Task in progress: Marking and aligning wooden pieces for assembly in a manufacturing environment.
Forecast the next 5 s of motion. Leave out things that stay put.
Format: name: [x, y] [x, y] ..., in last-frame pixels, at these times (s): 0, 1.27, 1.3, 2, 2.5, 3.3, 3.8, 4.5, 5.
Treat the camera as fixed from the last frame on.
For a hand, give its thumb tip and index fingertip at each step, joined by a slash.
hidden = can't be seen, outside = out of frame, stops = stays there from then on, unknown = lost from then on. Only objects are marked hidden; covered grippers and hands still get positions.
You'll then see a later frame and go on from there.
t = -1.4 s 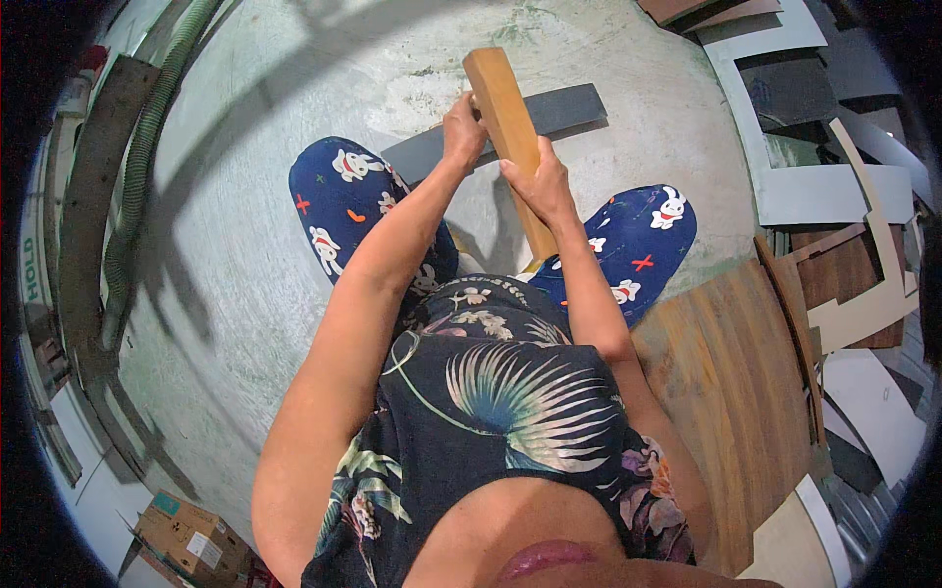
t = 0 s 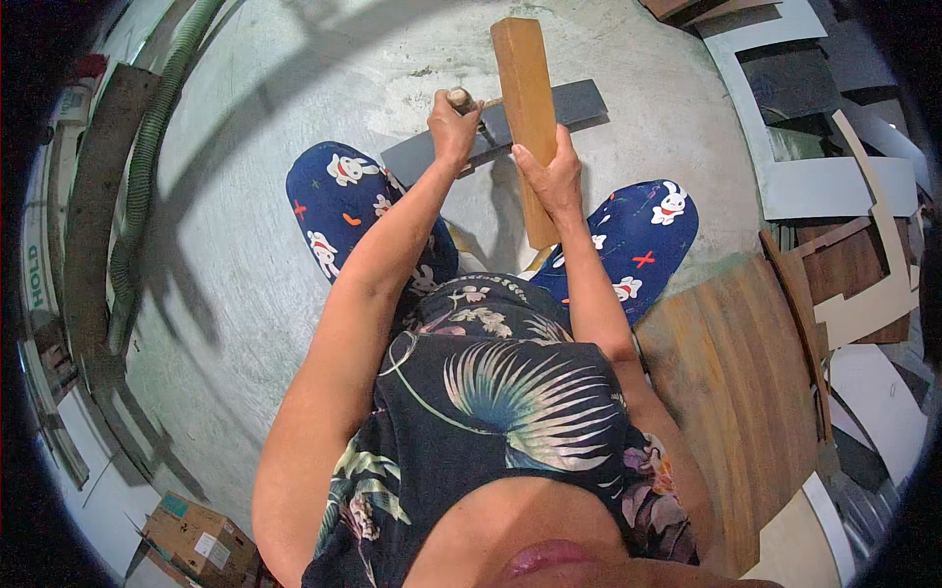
long wooden block: [534, 132] [515, 144] [515, 142] [512, 137] [536, 128] stops

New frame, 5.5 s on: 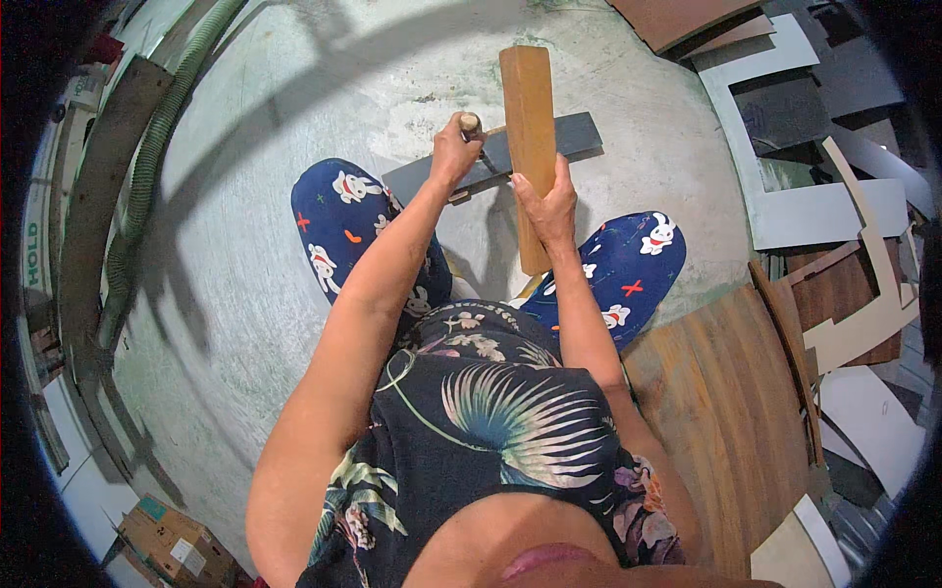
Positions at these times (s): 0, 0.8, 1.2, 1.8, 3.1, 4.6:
long wooden block: [533, 154] [533, 158] [533, 156] [533, 156] [538, 152] [513, 168]

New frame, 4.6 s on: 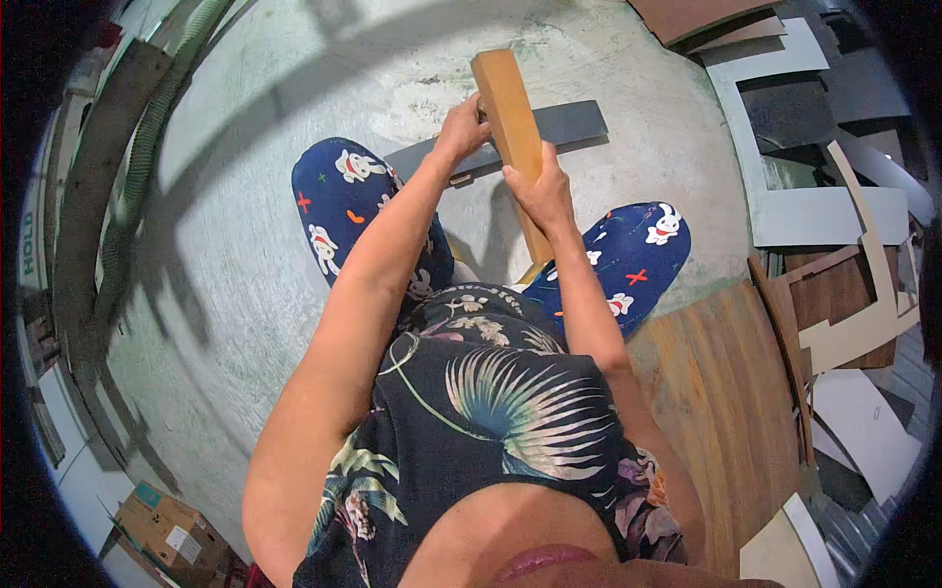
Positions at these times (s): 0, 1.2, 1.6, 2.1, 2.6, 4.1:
long wooden block: [520, 151] [553, 136] [550, 135] [549, 135] [519, 151] [518, 153]
right hand: [509, 170]/[534, 143] [529, 159]/[559, 136] [526, 159]/[556, 138] [525, 159]/[557, 134] [508, 169]/[533, 142] [508, 170]/[533, 145]

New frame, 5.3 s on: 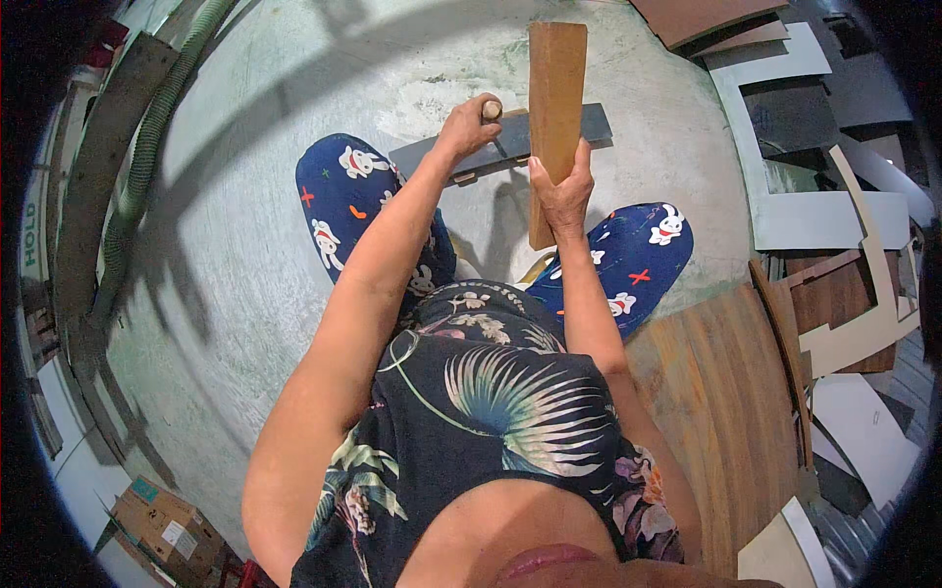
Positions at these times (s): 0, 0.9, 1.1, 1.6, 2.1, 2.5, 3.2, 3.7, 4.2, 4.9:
long wooden block: [555, 134] [551, 134] [551, 134] [550, 134] [549, 134] [548, 137] [526, 149] [550, 135] [547, 135] [537, 140]
right hand: [531, 159]/[562, 138] [526, 161]/[559, 137] [525, 161]/[558, 137] [526, 162]/[559, 136] [525, 162]/[557, 136] [523, 167]/[553, 140] [511, 173]/[536, 141] [526, 165]/[557, 138] [525, 164]/[556, 136] [516, 169]/[545, 140]

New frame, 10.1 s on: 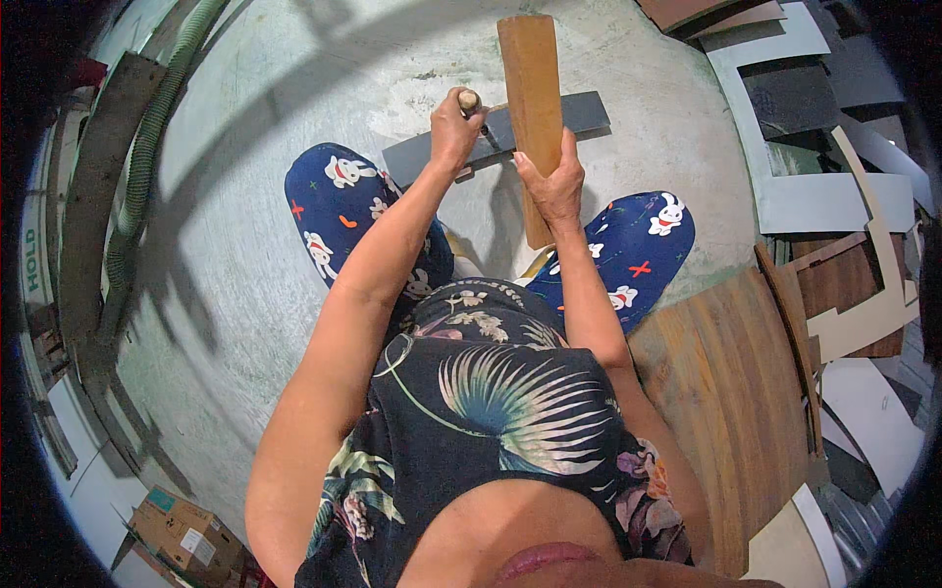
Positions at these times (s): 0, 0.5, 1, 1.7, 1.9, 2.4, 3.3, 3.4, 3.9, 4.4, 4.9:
long wooden block: [537, 128] [535, 125] [525, 130] [547, 130] [544, 128] [536, 128] [534, 126] [532, 124] [514, 139] [519, 122] [552, 107]
right hand: [516, 154]/[545, 129] [513, 157]/[543, 127] [508, 162]/[534, 135] [525, 150]/[552, 130] [523, 149]/[551, 128] [517, 152]/[544, 129] [515, 152]/[543, 127] [515, 150]/[542, 125] [504, 164]/[527, 136] [515, 148]/[532, 109] [533, 131]/[557, 100]

